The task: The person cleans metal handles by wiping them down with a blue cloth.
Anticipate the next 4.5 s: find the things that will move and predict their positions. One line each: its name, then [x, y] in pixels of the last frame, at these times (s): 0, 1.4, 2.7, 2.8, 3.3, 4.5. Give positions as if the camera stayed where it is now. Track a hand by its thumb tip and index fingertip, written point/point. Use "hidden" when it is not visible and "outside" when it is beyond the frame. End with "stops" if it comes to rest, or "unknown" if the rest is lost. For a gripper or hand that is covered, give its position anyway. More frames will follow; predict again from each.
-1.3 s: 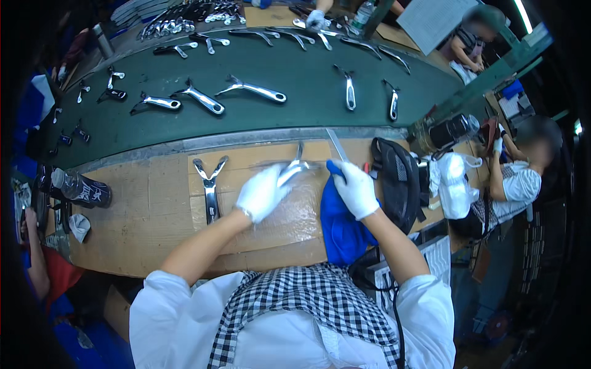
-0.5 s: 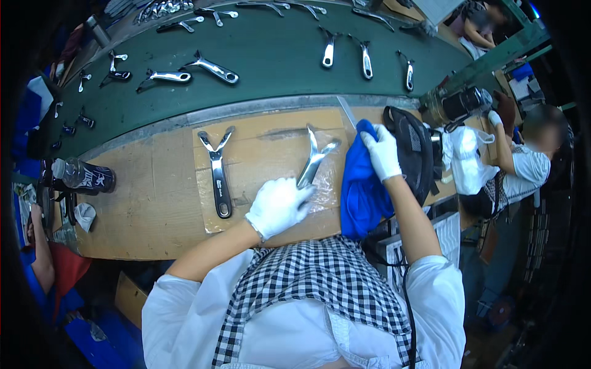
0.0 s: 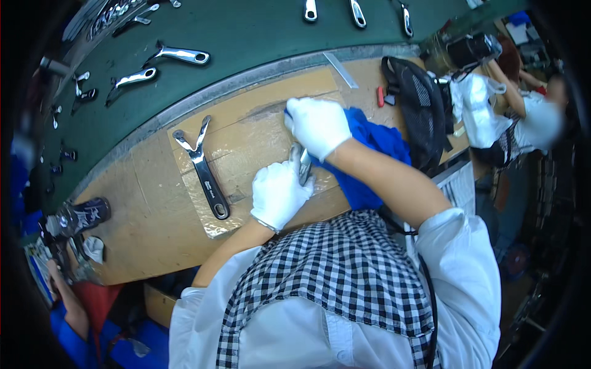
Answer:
blue cloth: [371, 155] [378, 170] [353, 175] [352, 172] [377, 167] [380, 160]
Y-shaped metal handle: [304, 164] [292, 165] [291, 149] [295, 148] [263, 130] [326, 1]
left hand: [311, 176]/[295, 149] [297, 165]/[294, 152] [295, 158]/[282, 153] [295, 158]/[281, 154] [277, 142]/[259, 147] [347, 77]/[335, 71]
right hand: [291, 117]/[299, 115] [336, 140]/[334, 128] [315, 135]/[310, 127] [327, 124]/[317, 122] [322, 143]/[317, 139] [329, 168]/[325, 160]

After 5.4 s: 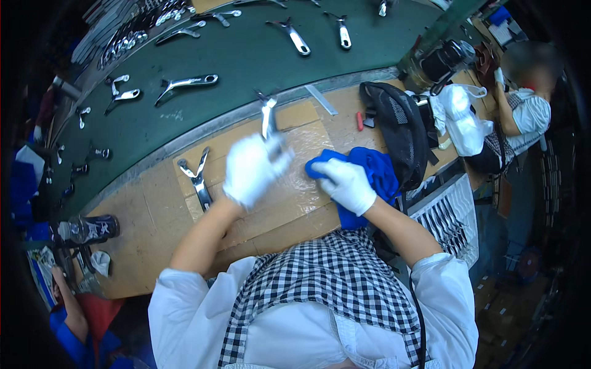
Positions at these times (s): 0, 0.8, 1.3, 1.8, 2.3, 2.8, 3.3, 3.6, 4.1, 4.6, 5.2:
blue cloth: [368, 180] [359, 176] [363, 186] [364, 186] [362, 184] [350, 176] [356, 178] [360, 180] [363, 189] [358, 192] [344, 193]
Y-shaped metal handle: [269, 122] [290, 182] [302, 193] [304, 192] [294, 214] [293, 206] [292, 204] [291, 203] [281, 198] [276, 199] [263, 137]
left hand: [289, 154]/[280, 145] [299, 203]/[287, 177] [301, 182]/[282, 172] [301, 151]/[284, 151] [278, 185]/[287, 181] [283, 184]/[283, 188] [284, 186]/[282, 195] [284, 186]/[280, 193] [284, 188]/[274, 189] [285, 194]/[273, 191] [279, 141]/[270, 129]
right hand: [325, 178]/[319, 167] [288, 135]/[296, 135] [318, 168]/[323, 156] [317, 176]/[315, 158] [317, 164]/[311, 162] [278, 166]/[271, 161] [276, 165]/[279, 157] [286, 167]/[290, 158] [311, 154]/[313, 145] [316, 165]/[308, 162] [324, 162]/[317, 149]

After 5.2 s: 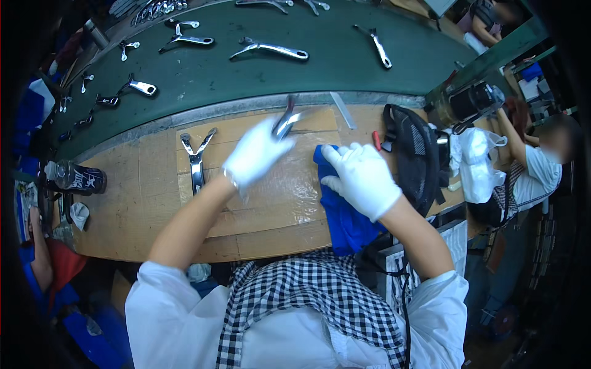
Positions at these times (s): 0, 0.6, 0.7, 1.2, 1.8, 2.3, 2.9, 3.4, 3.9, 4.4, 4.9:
blue cloth: [349, 208] [346, 190] [346, 190] [346, 190] [359, 204] [345, 199] [362, 206] [358, 216] [360, 205] [357, 198] [353, 212]
Y-shaped metal handle: [284, 125] [366, 66] stops
Y-shaped metal handle: [275, 49] [286, 56] [282, 62] [282, 151] [292, 194] [300, 183] [288, 193] [290, 191] [265, 197] [260, 190] [275, 181]
left hand: [296, 138]/[289, 124] [311, 71]/[296, 64] [302, 82]/[289, 75] [282, 185]/[280, 174] [299, 200]/[285, 185] [300, 205]/[286, 177] [303, 154]/[291, 153] [298, 169]/[283, 158] [275, 188]/[281, 189] [276, 185]/[274, 193] [276, 191]/[263, 184]
right hand: [336, 170]/[333, 156] [418, 203]/[408, 193] [421, 214]/[413, 203] [328, 213]/[330, 178] [295, 168]/[301, 159] [294, 118]/[306, 117] [308, 161]/[315, 157] [328, 162]/[334, 156] [313, 159]/[310, 147] [292, 181]/[284, 171] [298, 183]/[300, 175]

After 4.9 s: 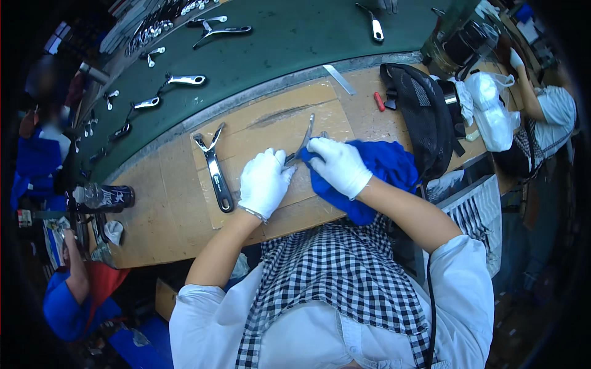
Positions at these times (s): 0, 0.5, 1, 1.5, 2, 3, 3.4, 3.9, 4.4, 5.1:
blue cloth: [369, 175] [359, 174] [360, 171] [365, 176] [368, 170] [378, 168] [384, 171] [364, 168] [370, 174] [353, 177]
Y-shaped metal handle: [290, 160] [287, 152] [337, 25] stops
Y-shaped metal handle: [224, 31] [224, 31] [226, 32] [252, 83] [296, 179] [297, 171] [298, 166] [278, 178] [278, 166] [286, 165]
left hand: [292, 169]/[279, 165] [292, 164]/[280, 152] [262, 29]/[244, 26] [268, 97]/[264, 90] [309, 190]/[294, 170] [309, 128]/[298, 137] [308, 151]/[293, 130] [289, 167]/[292, 168] [289, 166]/[288, 172] [291, 173]/[279, 169]
right hand: [310, 156]/[311, 149] [324, 137]/[320, 129] [332, 140]/[331, 128] [338, 133]/[335, 125] [300, 153]/[308, 148] [316, 137]/[326, 133] [336, 153]/[338, 144] [293, 148]/[289, 141] [319, 153]/[312, 145] [317, 146]/[311, 137]

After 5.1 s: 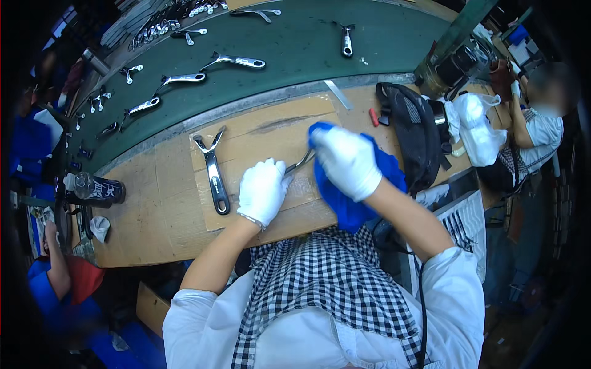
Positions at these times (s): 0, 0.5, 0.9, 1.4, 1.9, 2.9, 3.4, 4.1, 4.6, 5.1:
blue cloth: [356, 186] [352, 187] [350, 188] [366, 170] [352, 177] [362, 186] [366, 179] [361, 186] [360, 192] [363, 188]
Y-shaped metal handle: [287, 171] [283, 83] [341, 33] stops
Y-shaped metal handle: [240, 62] [240, 62] [254, 68] [301, 174] [303, 175] [291, 177] [292, 172] [301, 169] [286, 160] [291, 171]
left hand: [292, 178]/[281, 174] [291, 76]/[276, 65] [277, 78]/[264, 77] [287, 178]/[283, 161] [312, 192]/[295, 164] [298, 175]/[300, 179] [298, 170]/[297, 178] [302, 172]/[296, 178] [289, 171]/[276, 170] [294, 178]/[283, 171]
right hand: [324, 153]/[319, 144] [335, 151]/[334, 143] [330, 150]/[331, 141] [355, 108]/[357, 98] [292, 118]/[304, 118] [323, 145]/[323, 134] [313, 162]/[305, 153] [309, 150]/[310, 145] [331, 140]/[335, 130] [332, 150]/[328, 144]

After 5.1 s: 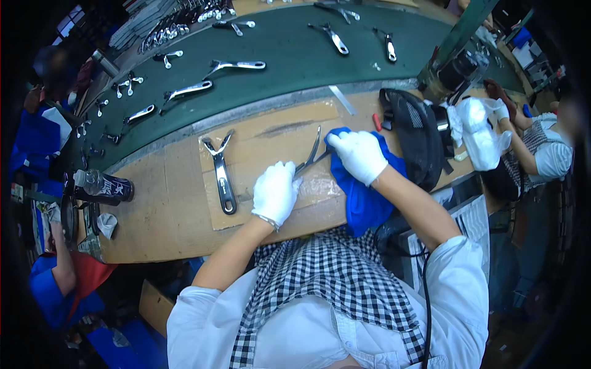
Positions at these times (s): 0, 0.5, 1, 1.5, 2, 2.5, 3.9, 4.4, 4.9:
blue cloth: [366, 187] [357, 190] [353, 191] [355, 189] [347, 193] [355, 179] [366, 183] [358, 176] [358, 176]
Y-shaped metal handle: [297, 171] [291, 134] [310, 49] [310, 49] [310, 49] [310, 49] [310, 49] hidden hidden
Y-shaped metal handle: [238, 65] [238, 65] [241, 77] [298, 177] [300, 179] [306, 178] [304, 189] [307, 196] [310, 189]
left hand: [299, 179]/[290, 172] [300, 149]/[287, 143] [266, 76]/[251, 72] [288, 186]/[287, 164] [305, 196]/[290, 180] [311, 203]/[294, 171] [313, 148]/[305, 152] [316, 206]/[300, 191] [314, 205]/[303, 172]
right hand: [336, 152]/[332, 146] [346, 152]/[345, 141] [338, 161]/[338, 146] [344, 153]/[349, 146] [312, 141]/[319, 133] [291, 123]/[302, 122] [325, 156]/[330, 152] [291, 153]/[298, 150] [289, 143]/[299, 141]

